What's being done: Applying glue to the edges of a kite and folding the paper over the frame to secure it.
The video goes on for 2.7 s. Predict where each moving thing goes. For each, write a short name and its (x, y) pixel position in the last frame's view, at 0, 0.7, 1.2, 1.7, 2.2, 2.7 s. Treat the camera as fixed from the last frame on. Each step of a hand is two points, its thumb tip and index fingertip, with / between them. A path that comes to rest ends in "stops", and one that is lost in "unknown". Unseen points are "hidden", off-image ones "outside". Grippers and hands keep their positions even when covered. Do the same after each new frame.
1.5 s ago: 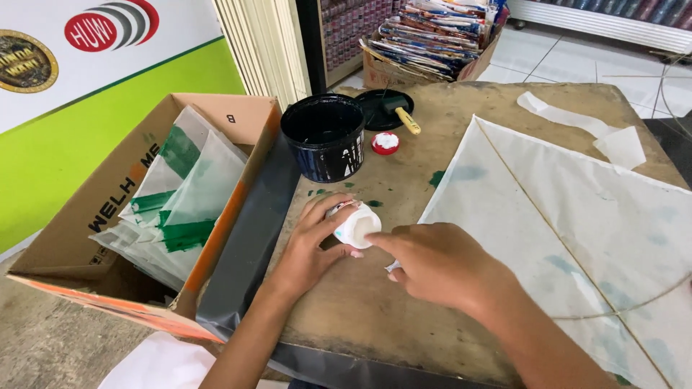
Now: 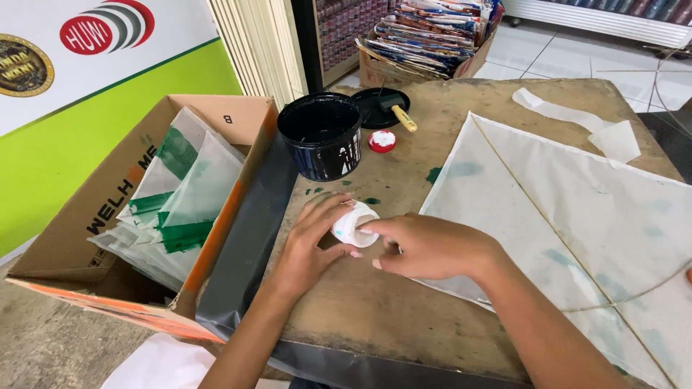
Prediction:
white glue jar with red label: (355, 226) (348, 219) (325, 204) (327, 209) (334, 210) (334, 210)
left hand: (362, 246)/(357, 202) (358, 241)/(346, 194) (343, 227)/(301, 176) (309, 217)/(312, 188) (449, 261)/(463, 244) (511, 297)/(507, 262)
right hand: (378, 258)/(363, 245) (383, 251)/(365, 227) (389, 235)/(358, 218) (403, 223)/(368, 200) (551, 314)/(508, 281) outside/(552, 338)

